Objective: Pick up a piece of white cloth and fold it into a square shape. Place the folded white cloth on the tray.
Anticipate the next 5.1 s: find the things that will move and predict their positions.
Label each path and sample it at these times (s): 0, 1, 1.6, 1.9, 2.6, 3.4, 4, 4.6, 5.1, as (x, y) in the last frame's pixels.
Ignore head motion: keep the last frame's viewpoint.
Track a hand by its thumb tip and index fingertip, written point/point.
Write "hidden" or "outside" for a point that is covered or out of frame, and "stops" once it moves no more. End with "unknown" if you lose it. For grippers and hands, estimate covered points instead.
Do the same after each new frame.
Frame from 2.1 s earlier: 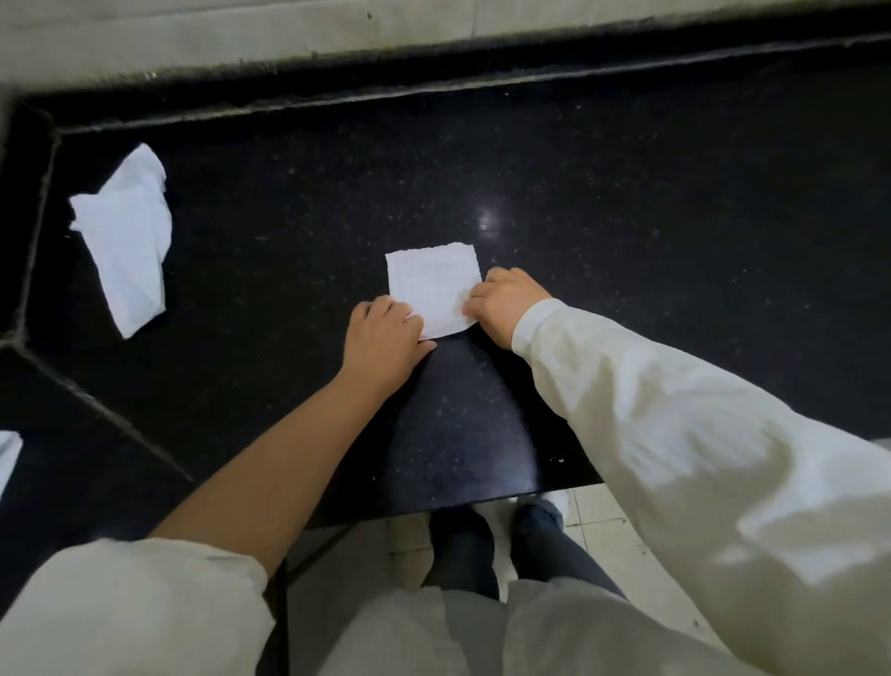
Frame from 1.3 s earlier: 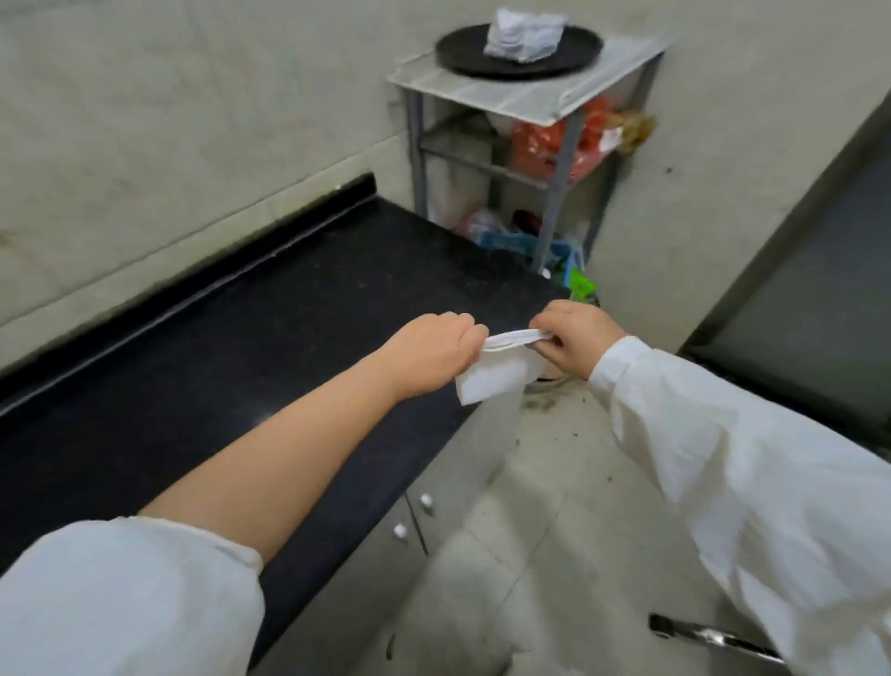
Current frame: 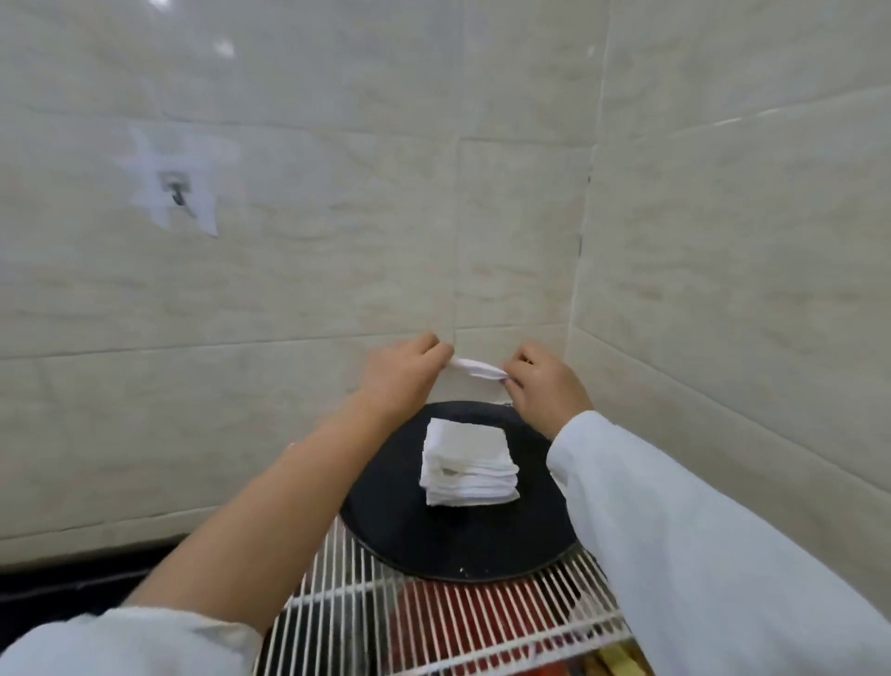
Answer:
white cloth: (477, 369) (472, 450) hidden hidden hidden hidden hidden hidden hidden
left hand: (427, 381)/(435, 368) (82, 556)/(51, 510) unknown
right hand: (512, 396)/(520, 403) (205, 498)/(203, 452) unknown

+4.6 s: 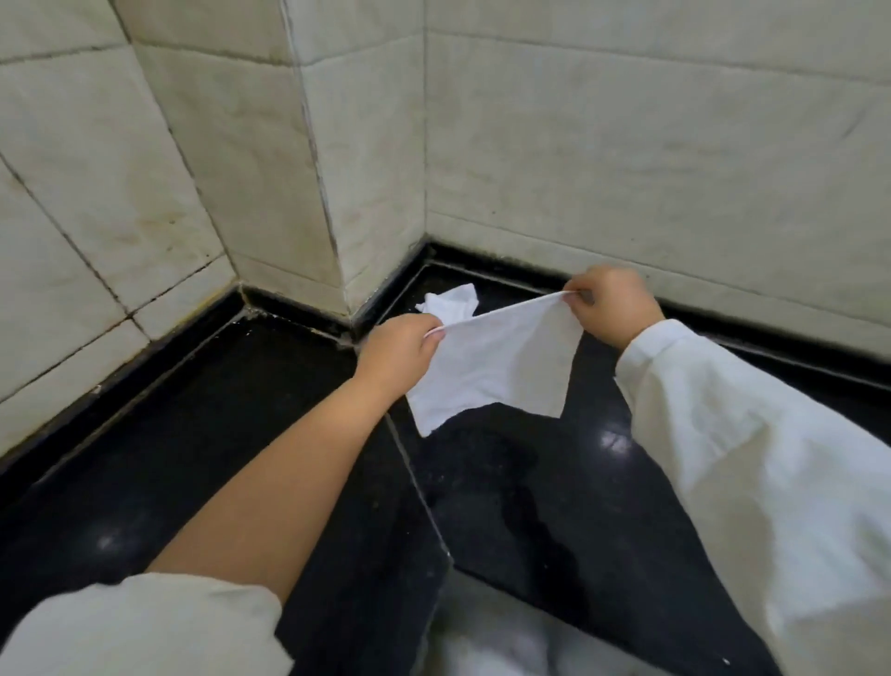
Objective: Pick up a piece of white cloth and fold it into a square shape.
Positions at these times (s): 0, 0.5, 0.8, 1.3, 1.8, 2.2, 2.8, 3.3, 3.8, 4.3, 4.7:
white cloth: (498, 360) (720, 441) (707, 518) (684, 507) (688, 512) (683, 516) (709, 399) (688, 453) (685, 457) (653, 439) (654, 430)
left hand: (438, 324)/(435, 332) (687, 451)/(678, 454) (677, 519)/(670, 520) (649, 440)/(642, 441) (646, 438)/(643, 440) (644, 439)/(636, 432) (671, 383)/(654, 385) (651, 439)/(650, 426) (655, 437)/(638, 402) (627, 421)/(615, 388) (597, 416)/(586, 384)
right hand: (570, 287)/(561, 289) (882, 463)/(859, 458) (867, 557)/(847, 560) (806, 487)/(783, 485) (806, 509)/(792, 513) (793, 494)/(774, 480) (846, 437)/(823, 435) (806, 483)/(805, 488) (789, 488)/(789, 491) (678, 425)/(675, 423) (648, 418)/(644, 414)

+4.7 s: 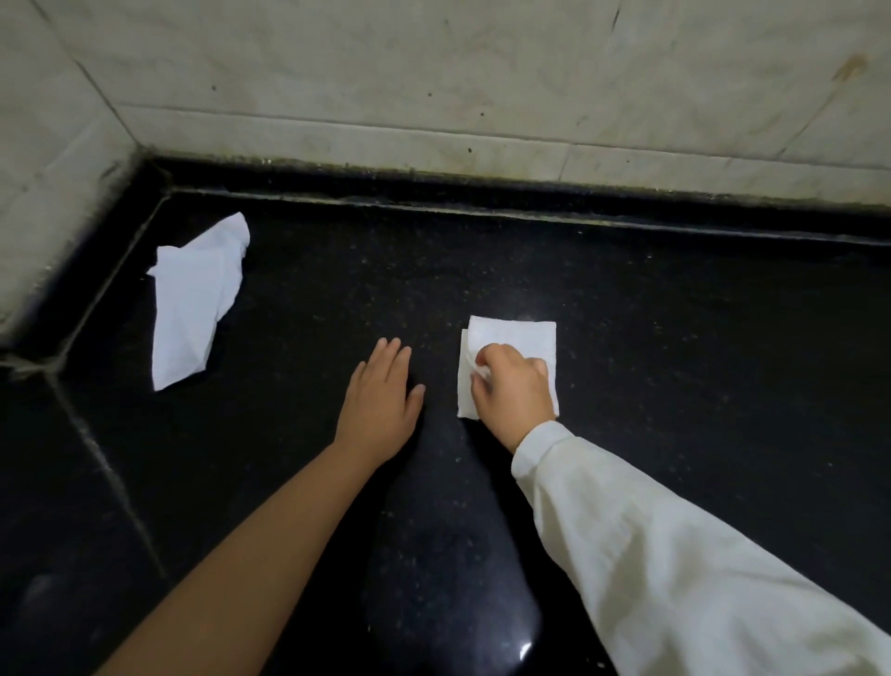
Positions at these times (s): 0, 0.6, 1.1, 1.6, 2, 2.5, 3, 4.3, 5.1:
white cloth: (507, 360) (506, 371) (509, 377) (510, 371) (527, 376) outside hidden outside outside
left hand: (419, 377)/(401, 332) (482, 402)/(479, 383) (465, 345)/(481, 308) (489, 409)/(477, 406) (507, 423)/(493, 401) outside unknown
right hand: (481, 365)/(479, 356) (542, 413)/(540, 407) (543, 333)/(528, 336) (545, 436)/(548, 431) (570, 399)/(564, 398) outside unknown

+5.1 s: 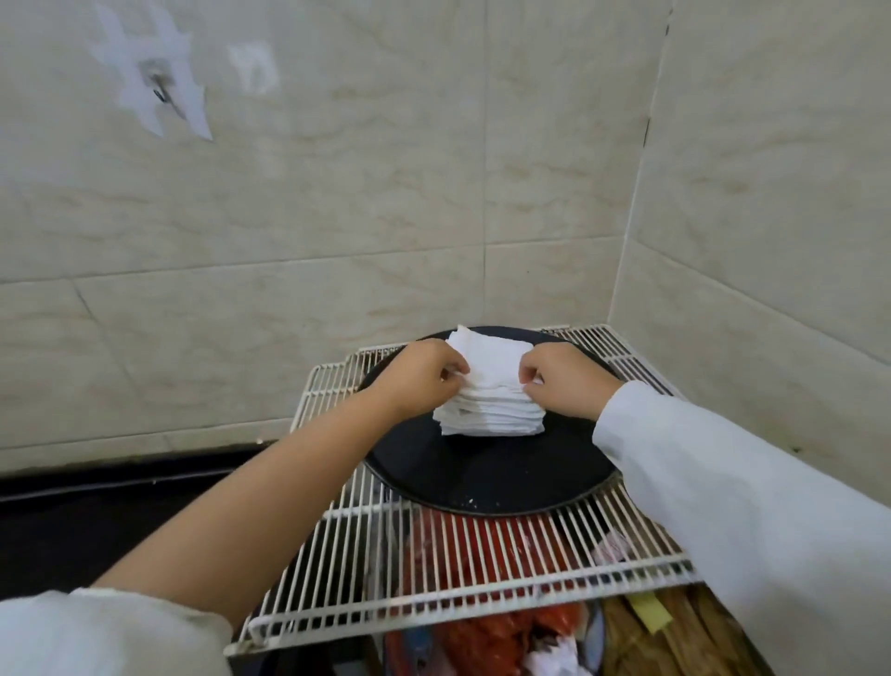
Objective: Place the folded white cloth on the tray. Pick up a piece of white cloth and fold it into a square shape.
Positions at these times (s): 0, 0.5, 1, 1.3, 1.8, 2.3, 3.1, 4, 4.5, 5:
white cloth: (491, 358) (446, 380) hidden hidden hidden hidden hidden hidden hidden hidden
left hand: (453, 373)/(463, 364) (187, 441)/(198, 413) unknown
right hand: (528, 377)/(523, 382) (316, 382)/(321, 373) outside outside outside outside outside outside outside outside

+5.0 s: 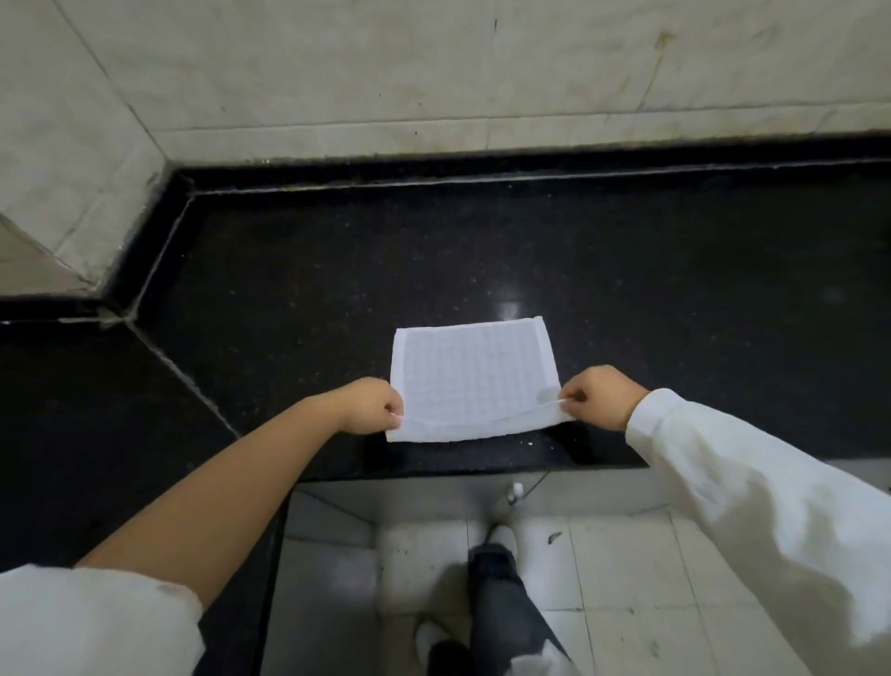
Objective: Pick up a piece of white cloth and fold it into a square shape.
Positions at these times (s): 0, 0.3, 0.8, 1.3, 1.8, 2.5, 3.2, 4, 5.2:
white cloth: (473, 379) (475, 364) (475, 363) (468, 334) (453, 305) (454, 309) (407, 293) (408, 303) (415, 307)
left hand: (397, 418)/(386, 435) (395, 346)/(393, 365) (407, 325)/(408, 325) (390, 313)/(398, 300) (390, 344)/(385, 342) (414, 313)/(402, 284) (334, 301)/(319, 279) (343, 308)/(337, 288) (409, 383)/(398, 361)
right hand: (567, 400)/(567, 411) (554, 328)/(547, 341) (542, 313)/(534, 317) (535, 289)/(528, 286) (528, 337)/(516, 321) (524, 319)/(530, 326) (389, 292)/(391, 299) (390, 347)/(395, 335) (451, 327)/(454, 338)

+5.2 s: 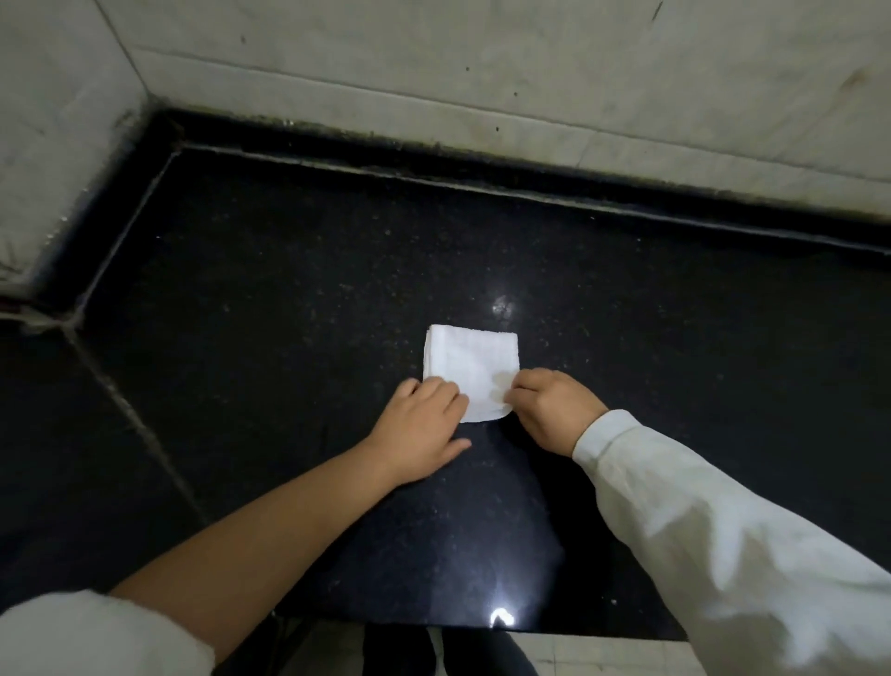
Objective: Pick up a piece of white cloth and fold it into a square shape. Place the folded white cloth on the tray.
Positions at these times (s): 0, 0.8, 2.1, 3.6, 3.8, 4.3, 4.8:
white cloth: (472, 371) outside outside hidden hidden hidden hidden
left hand: (454, 477)/(442, 441) outside outside unknown
right hand: (525, 417)/(522, 427) outside outside unknown

